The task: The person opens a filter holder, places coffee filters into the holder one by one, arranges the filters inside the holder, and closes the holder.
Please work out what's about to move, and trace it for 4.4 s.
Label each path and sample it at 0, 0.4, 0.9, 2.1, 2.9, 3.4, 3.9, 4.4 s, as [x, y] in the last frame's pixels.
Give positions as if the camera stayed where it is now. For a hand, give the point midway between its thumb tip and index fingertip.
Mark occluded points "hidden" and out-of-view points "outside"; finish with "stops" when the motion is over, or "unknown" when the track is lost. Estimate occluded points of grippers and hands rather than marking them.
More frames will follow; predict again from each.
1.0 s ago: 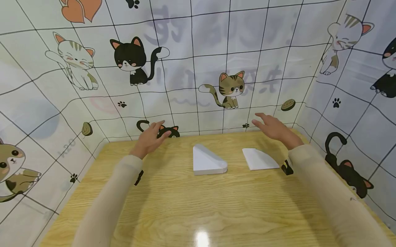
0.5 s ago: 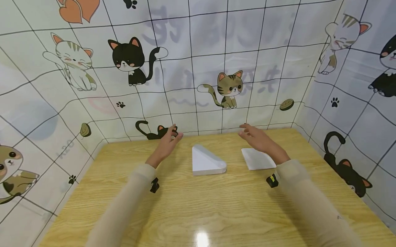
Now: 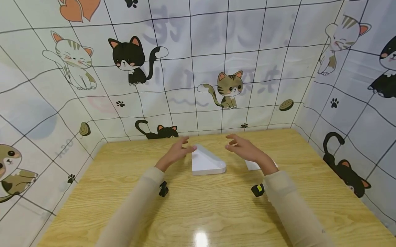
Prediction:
left hand: [195, 142] [199, 148] [200, 150] [200, 149] [199, 145] [199, 145] [200, 149] [200, 151]
right hand: [228, 141] [223, 147] [224, 149] [223, 151] [220, 151] [216, 150] [214, 150] [210, 150]

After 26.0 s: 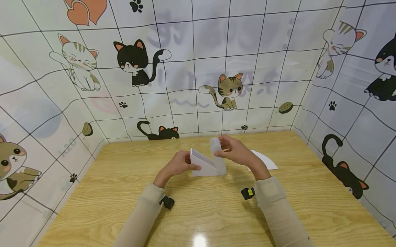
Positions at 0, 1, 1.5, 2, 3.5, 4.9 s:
right hand: [217, 148] [218, 148] [218, 148] [220, 148] [225, 148] [230, 148]

